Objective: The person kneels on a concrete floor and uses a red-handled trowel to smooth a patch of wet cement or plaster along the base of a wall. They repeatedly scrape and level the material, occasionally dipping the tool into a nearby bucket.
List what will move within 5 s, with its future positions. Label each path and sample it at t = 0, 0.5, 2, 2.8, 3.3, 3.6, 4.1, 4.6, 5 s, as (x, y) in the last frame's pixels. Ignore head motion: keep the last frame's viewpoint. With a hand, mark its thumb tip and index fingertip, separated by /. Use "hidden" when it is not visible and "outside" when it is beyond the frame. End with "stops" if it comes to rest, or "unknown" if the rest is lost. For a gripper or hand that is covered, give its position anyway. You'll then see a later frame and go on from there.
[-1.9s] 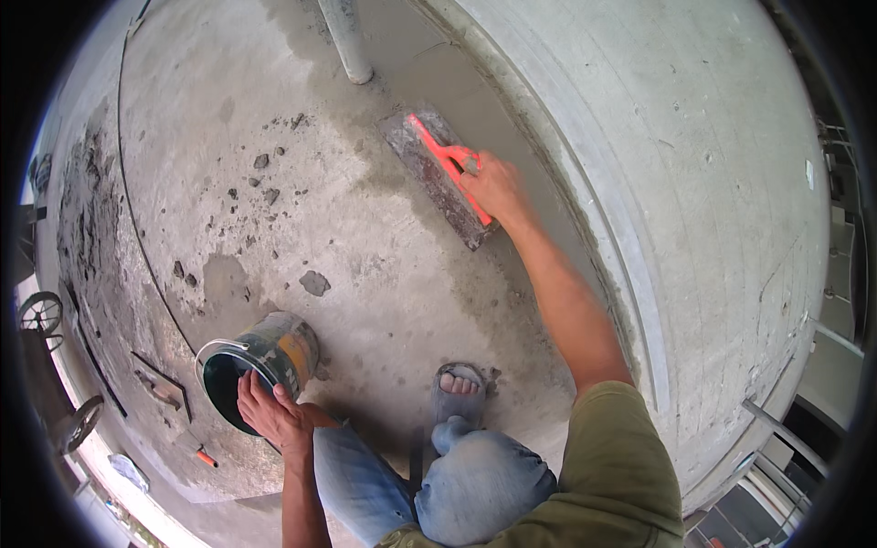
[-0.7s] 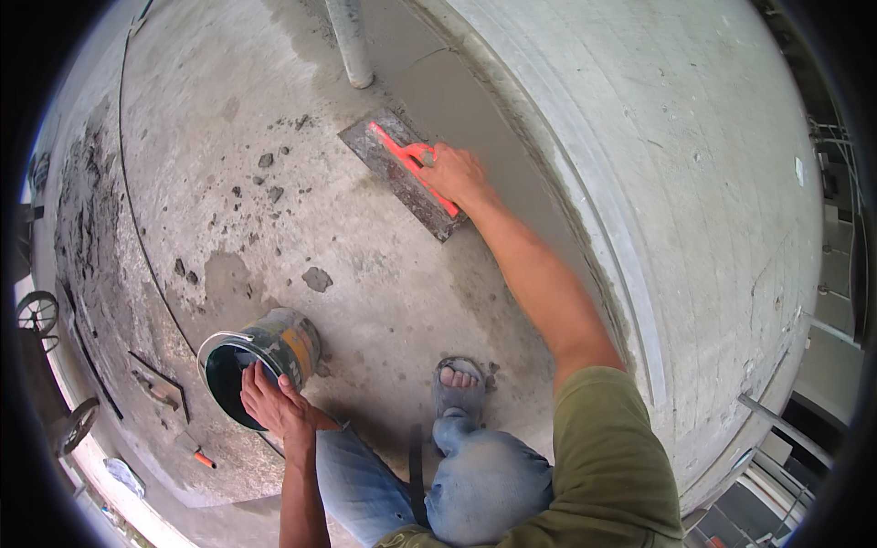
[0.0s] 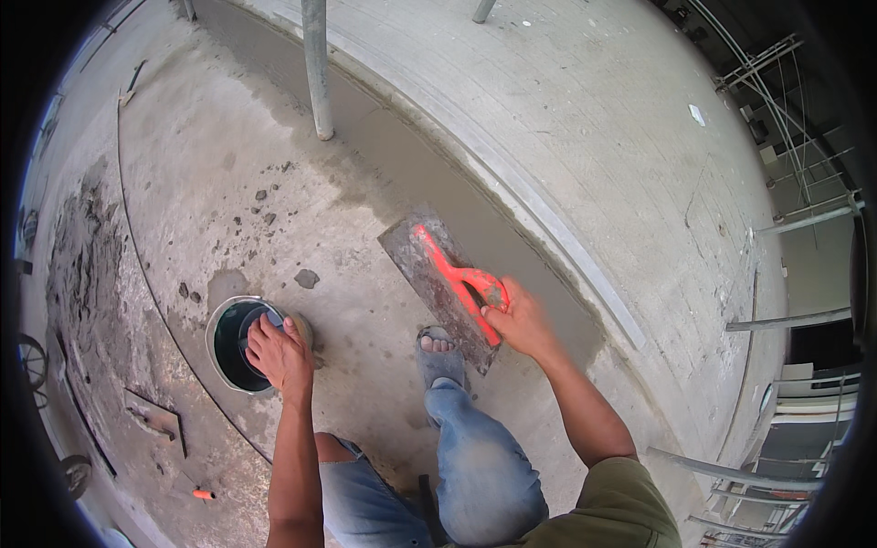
red-handled trowel: (445, 289) (558, 471) (458, 208) (458, 209) (423, 261) (450, 210) (447, 197) (433, 215) (459, 244)
right hand: (490, 310)/(500, 295) (570, 481)/(579, 482) (472, 206)/(480, 202) (471, 207)/(479, 201) (445, 256)/(451, 248) (465, 207)/(473, 203) (458, 190)/(467, 186) (446, 213)/(453, 207) (477, 249)/(485, 242)

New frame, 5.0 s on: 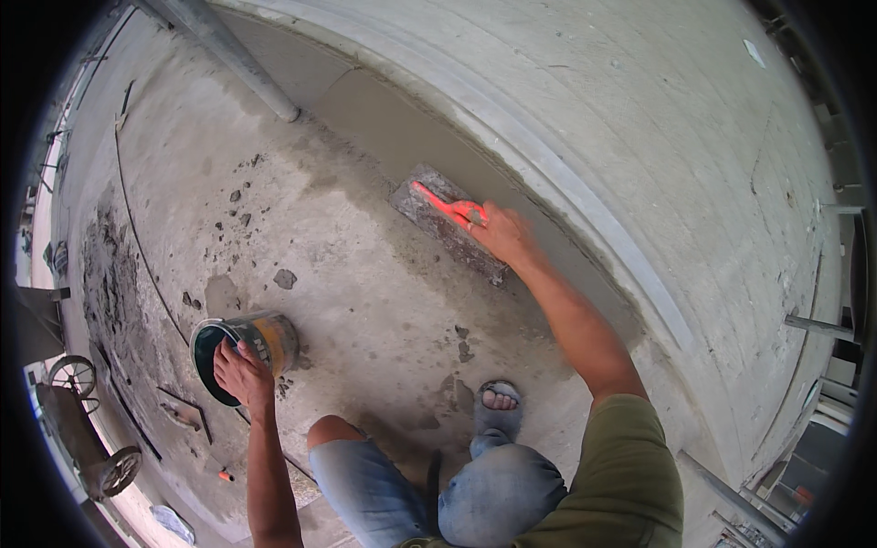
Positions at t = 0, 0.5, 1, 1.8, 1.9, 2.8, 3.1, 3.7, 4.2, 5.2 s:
red-handled trowel: (451, 222) (498, 209) (496, 213) (469, 210) (466, 207) (467, 209) (422, 276) (526, 282) (539, 253) (539, 248)
right hand: (473, 228)/(486, 217) (518, 214)/(534, 205) (511, 215)/(528, 209) (489, 213)/(504, 204) (489, 209)/(503, 201) (486, 213)/(500, 202) (455, 282)/(463, 268) (549, 289)/(562, 278) (556, 257)/(572, 253) (555, 251)/(570, 247)

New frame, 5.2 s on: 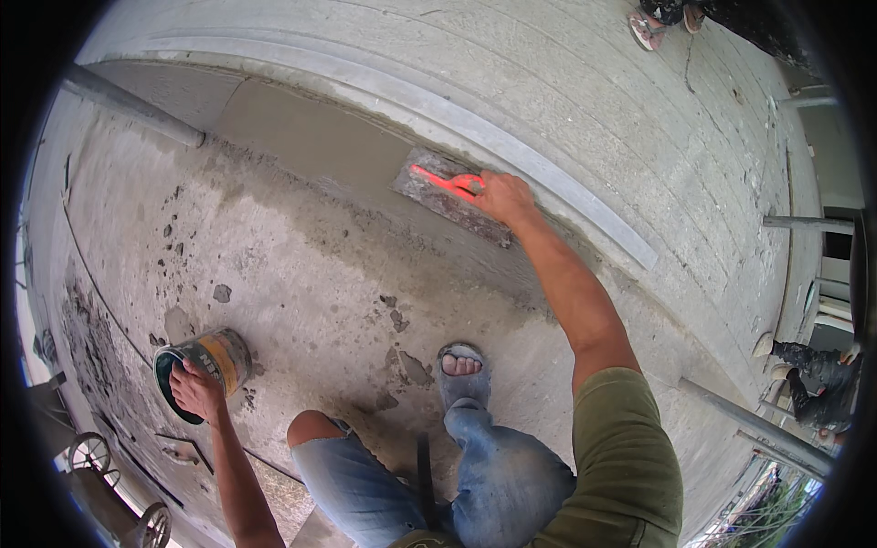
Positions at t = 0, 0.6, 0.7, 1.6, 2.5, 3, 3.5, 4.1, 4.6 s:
red-handled trowel: (454, 196) (452, 196) (453, 198) (478, 210) (477, 210) (476, 209) (447, 235) (435, 187) (432, 198)
right hand: (470, 195)/(488, 186) (468, 195)/(488, 187) (469, 198)/(487, 190) (495, 210)/(513, 202) (495, 214)/(514, 205) (490, 211)/(510, 202) (471, 236)/(482, 225) (453, 186)/(471, 177) (454, 200)/(467, 188)

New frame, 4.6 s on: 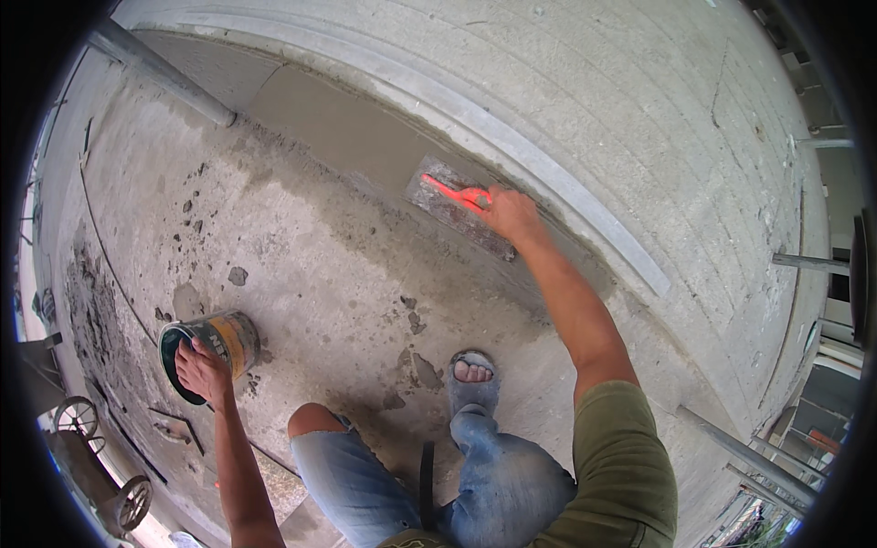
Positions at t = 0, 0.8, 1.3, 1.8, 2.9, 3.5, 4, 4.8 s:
red-handled trowel: (460, 205) (432, 175) (432, 177) (397, 248) (588, 415) (564, 352) (533, 257) (525, 239)
right hand: (482, 210)/(495, 199) (446, 173)/(467, 167) (450, 177)/(465, 168) (427, 255)/(434, 237) (603, 440)/(621, 430) (578, 361)/(595, 351) (551, 264)/(566, 254) (543, 242)/(558, 235)

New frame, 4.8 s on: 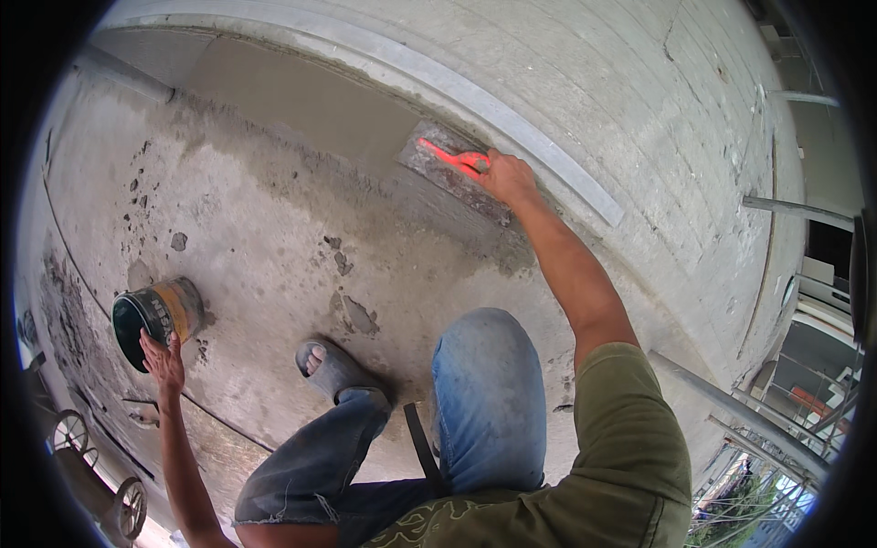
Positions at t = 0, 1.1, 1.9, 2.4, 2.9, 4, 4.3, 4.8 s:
red-handled trowel: (456, 170) (446, 218) (418, 147) (405, 179) (414, 161) (373, 216) (413, 231) (510, 264)
right hand: (475, 171)/(493, 164) (464, 228)/(484, 219) (436, 147)/(455, 140) (428, 188)/(439, 173) (431, 164)/(453, 157) (404, 218)/(413, 202) (449, 251)/(463, 237) (521, 276)/(538, 276)

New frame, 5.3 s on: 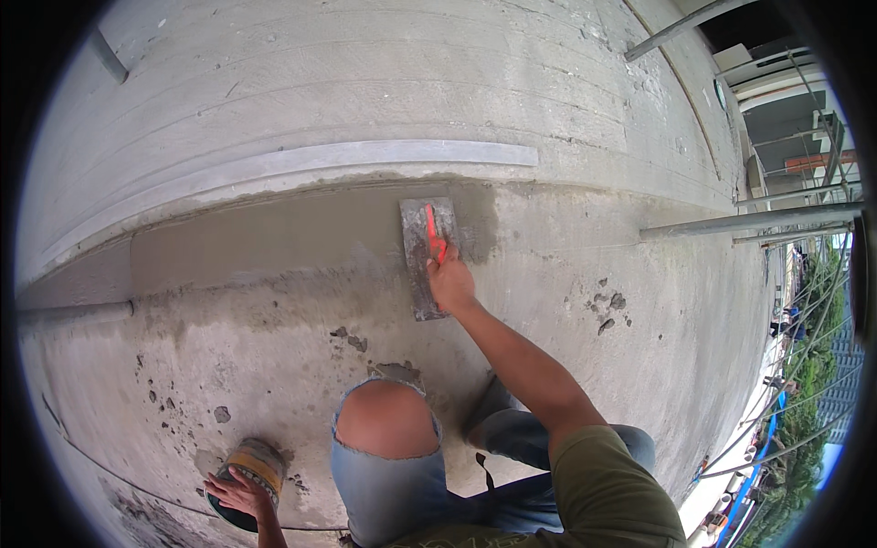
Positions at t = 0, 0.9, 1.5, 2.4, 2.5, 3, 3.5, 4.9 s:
red-handled trowel: (433, 255) (431, 242) (434, 247) (437, 290) (442, 296) (440, 242) (439, 252) (452, 290)
right hand: (432, 261)/(451, 252) (432, 242)/(448, 238) (436, 252)/(451, 244) (440, 298)/(456, 281) (445, 303)/(461, 288) (441, 244)/(457, 236) (442, 255)/(457, 243) (455, 300)/(470, 284)

